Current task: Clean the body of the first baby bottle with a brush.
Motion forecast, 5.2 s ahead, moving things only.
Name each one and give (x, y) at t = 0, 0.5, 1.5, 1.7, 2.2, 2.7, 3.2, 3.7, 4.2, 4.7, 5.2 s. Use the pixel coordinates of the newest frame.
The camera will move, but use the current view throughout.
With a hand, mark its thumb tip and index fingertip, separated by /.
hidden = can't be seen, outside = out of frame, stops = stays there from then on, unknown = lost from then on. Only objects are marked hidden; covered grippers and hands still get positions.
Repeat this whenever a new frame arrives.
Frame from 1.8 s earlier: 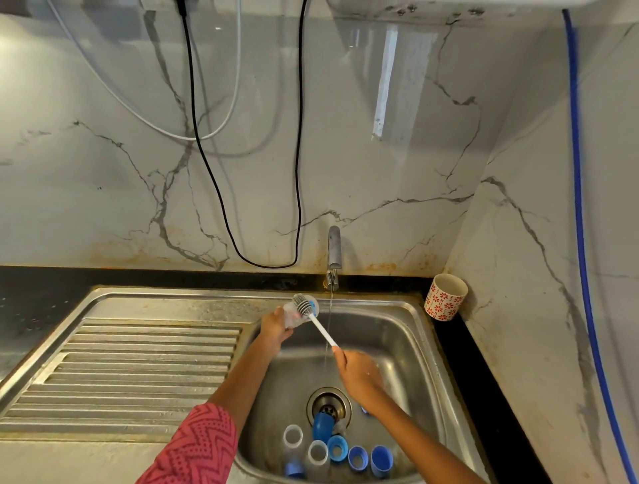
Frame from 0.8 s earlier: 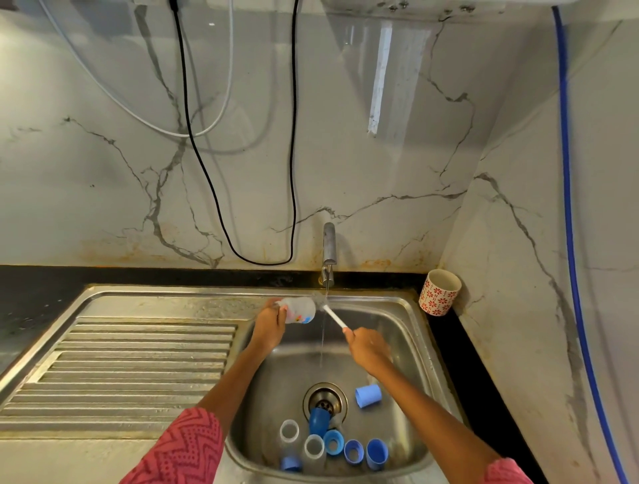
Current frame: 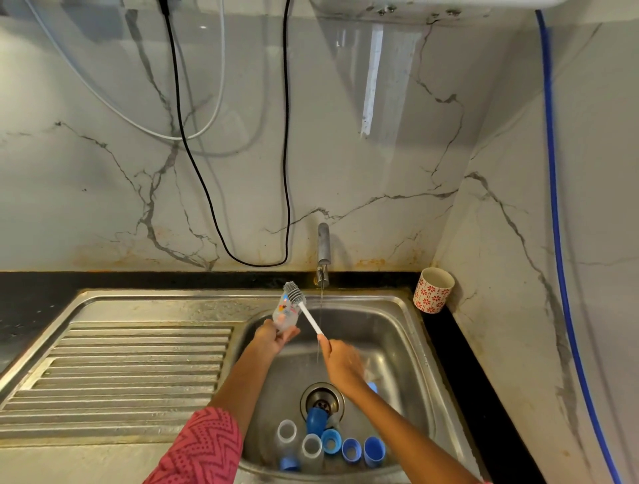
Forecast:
white and grey bottle brush: (318, 330) (324, 332) (340, 329) (348, 335) (357, 330) (326, 341) (340, 343) (364, 334) (338, 336) (348, 343) (361, 380)
baby bottle with colourful print: (286, 311) (280, 310) (299, 319) (287, 328) (292, 331) (285, 325) (285, 326) (265, 319) (288, 318) (292, 321) (278, 393)
left hand: (276, 323)/(279, 325) (272, 302)/(274, 311) (306, 319)/(280, 298) (300, 328)/(285, 308) (292, 343)/(304, 319) (288, 332)/(298, 314) (282, 333)/(294, 314) (269, 331)/(271, 304) (296, 335)/(286, 307) (300, 338)/(287, 310) (282, 414)/(279, 387)
right hand: (320, 334)/(323, 361) (333, 335)/(341, 362) (344, 335)/(356, 360) (350, 334)/(364, 359) (359, 348)/(379, 339) (326, 335)/(342, 357) (336, 339)/(356, 357) (359, 330)/(378, 350) (342, 337)/(356, 361) (349, 345)/(362, 370) (365, 380)/(374, 399)

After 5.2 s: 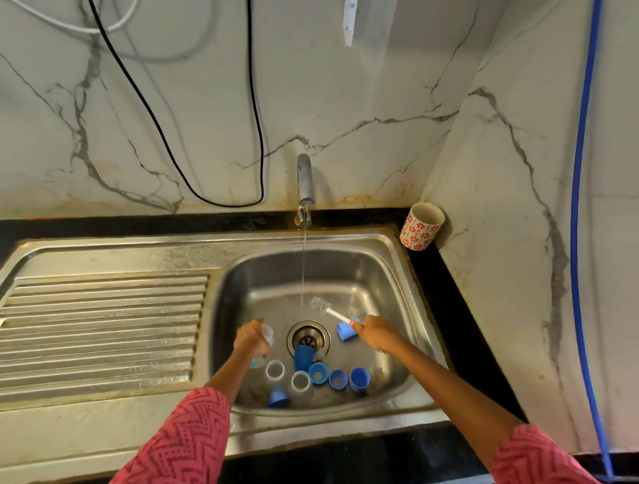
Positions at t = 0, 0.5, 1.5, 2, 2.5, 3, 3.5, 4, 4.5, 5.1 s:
white and grey bottle brush: (348, 321) (358, 328) (362, 301) (361, 303) (362, 301) (358, 296) (360, 295) (360, 295) (344, 299) (339, 292)
baby bottle with colourful print: (264, 339) hidden hidden hidden hidden (251, 367) stops
plain translucent baby bottle: (276, 374) (276, 374) (318, 261) (309, 251) (304, 267) (299, 255) (301, 263) (309, 258) (302, 233) (294, 244)
left hand: (269, 356)/(264, 331) (257, 377)/(266, 350) (312, 244)/(314, 251) (302, 227)/(307, 243) (320, 264)/(310, 254) (313, 242)/(304, 236) (316, 249)/(312, 243) (326, 239)/(313, 235) (317, 217)/(305, 210) (308, 226)/(290, 223)
right hand: (352, 321)/(361, 338) (363, 326)/(377, 345) (366, 299)/(378, 318) (364, 302)/(377, 320) (366, 301)/(379, 319) (361, 295)/(376, 314) (363, 295)/(377, 314) (364, 294)/(377, 313) (348, 297)/(361, 316) (343, 291)/(358, 311)

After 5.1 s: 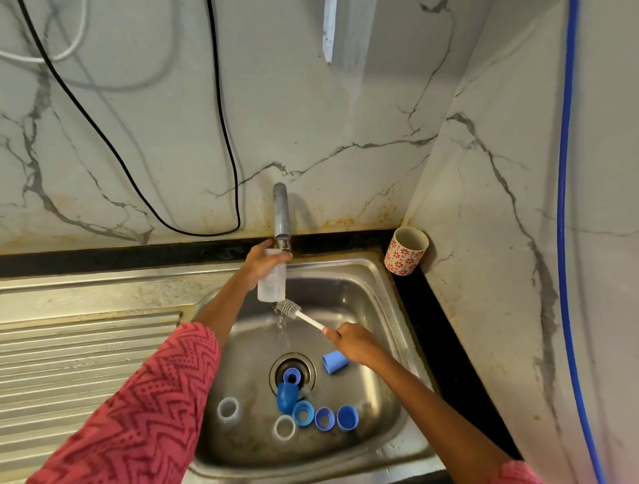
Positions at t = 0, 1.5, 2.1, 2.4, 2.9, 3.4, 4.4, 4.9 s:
white and grey bottle brush: (321, 327) (325, 309) (322, 303) (325, 304) (317, 313) (298, 325) (311, 285) (292, 284)
plain translucent baby bottle: (272, 277) (271, 295) (275, 284) (264, 275) (268, 278) (250, 267) (263, 242) (249, 238)
left hand: (287, 256)/(269, 252) (266, 317)/(278, 280) (271, 294)/(283, 266) (250, 278)/(272, 249) (257, 258)/(259, 246) (237, 238)/(252, 243) (251, 207)/(255, 214) (235, 198)/(242, 209)
right hand: (327, 325)/(343, 347) (315, 323)/(343, 324) (319, 313)/(341, 324) (322, 304)/(337, 299) (311, 323)/(334, 329) (292, 309)/(297, 340) (304, 287)/(312, 304) (290, 285)/(306, 320)

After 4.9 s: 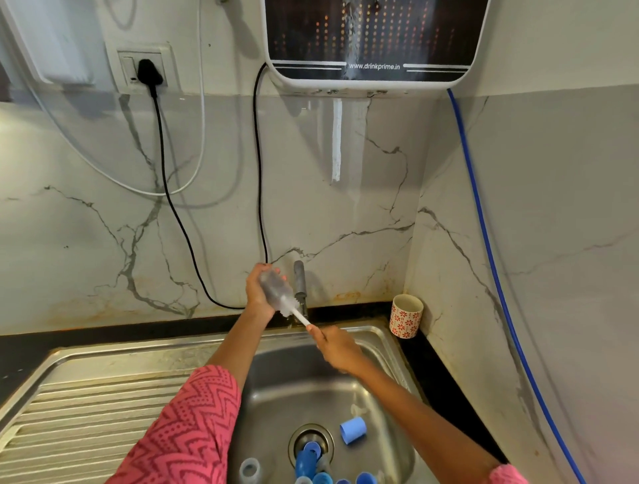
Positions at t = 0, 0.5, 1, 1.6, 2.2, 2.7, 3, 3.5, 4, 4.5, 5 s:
white and grey bottle brush: (308, 324) (332, 315) (314, 315) (308, 327) (317, 323) (312, 327) (316, 330) (310, 321) (298, 329) (308, 332) (314, 319)
plain translucent baby bottle: (278, 292) (291, 288) (285, 287) (270, 293) (280, 283) (268, 286) (257, 292) (272, 294) (251, 296) (262, 300) (249, 296)
left hand: (270, 265)/(274, 272) (286, 253)/(279, 276) (271, 269)/(279, 277) (271, 271)/(270, 275) (280, 261)/(276, 260) (266, 264)/(263, 265) (248, 269)/(242, 278) (266, 277)/(259, 287) (244, 276)/(241, 293) (248, 278)/(246, 297) (242, 291)/(240, 306)
right hand: (306, 326)/(318, 353) (326, 340)/(342, 337) (315, 313)/(323, 333) (310, 328)/(319, 343) (318, 326)/(323, 351) (314, 329)/(321, 355) (322, 333)/(331, 357) (306, 318)/(305, 342) (299, 328)/(301, 351) (303, 313)/(304, 337) (309, 311)/(311, 337)

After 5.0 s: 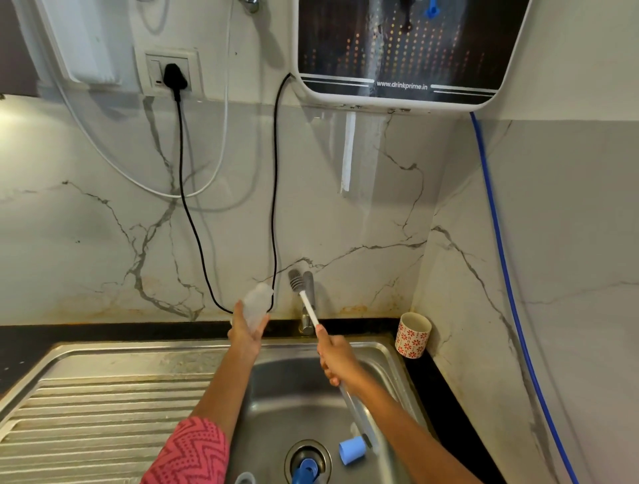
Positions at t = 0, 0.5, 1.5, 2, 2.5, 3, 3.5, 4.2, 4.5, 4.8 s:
white and grey bottle brush: (321, 333) (310, 329) (324, 324) (332, 323) (334, 323) (323, 315) (325, 341) (344, 309) (316, 320) (298, 328)
plain translucent baby bottle: (256, 304) (277, 310) (273, 292) (296, 296) (286, 296) (286, 298) (281, 304) (309, 315) (294, 281) (281, 278)
left hand: (249, 299)/(245, 314) (291, 318)/(280, 309) (292, 314)/(270, 292) (295, 323)/(286, 292) (287, 323)/(274, 293) (288, 320)/(276, 289) (280, 285)/(262, 286) (290, 306)/(293, 317) (272, 285)/(281, 290) (262, 286)/(273, 286)
right hand: (317, 324)/(318, 352) (307, 318)/(309, 346) (324, 317)/(324, 343) (335, 321)/(336, 345) (337, 324)/(345, 354) (324, 315)/(330, 345) (312, 331)/(315, 347) (321, 302)/(330, 304) (316, 317)/(318, 329) (300, 326)/(300, 338)

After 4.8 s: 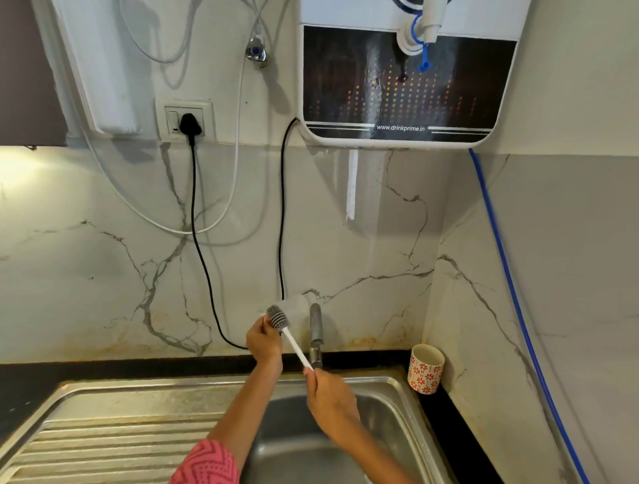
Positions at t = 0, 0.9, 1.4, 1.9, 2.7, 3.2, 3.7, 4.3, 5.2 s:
white and grey bottle brush: (308, 365) (307, 379) (302, 431) (330, 441) outside (303, 476) (300, 473) (326, 454) outside
plain translucent baby bottle: (290, 312) (290, 341) (275, 384) (283, 416) (278, 455) (268, 461) (272, 429) (267, 427) (288, 444)
left hand: (271, 321)/(282, 320) (278, 362)/(276, 358) (270, 407)/(269, 404) (264, 434)/(273, 432) (263, 471)/(272, 468) (250, 469)/(256, 466) (257, 455)/(264, 450) (248, 453)/(257, 443) (288, 461)/(288, 458)
right hand: (310, 363)/(310, 376) (306, 381)/(309, 395) (300, 433)/(301, 458) (323, 442)/(325, 480) outside (302, 474)/outside (299, 477)/outside (325, 462)/outside (329, 476)/outside

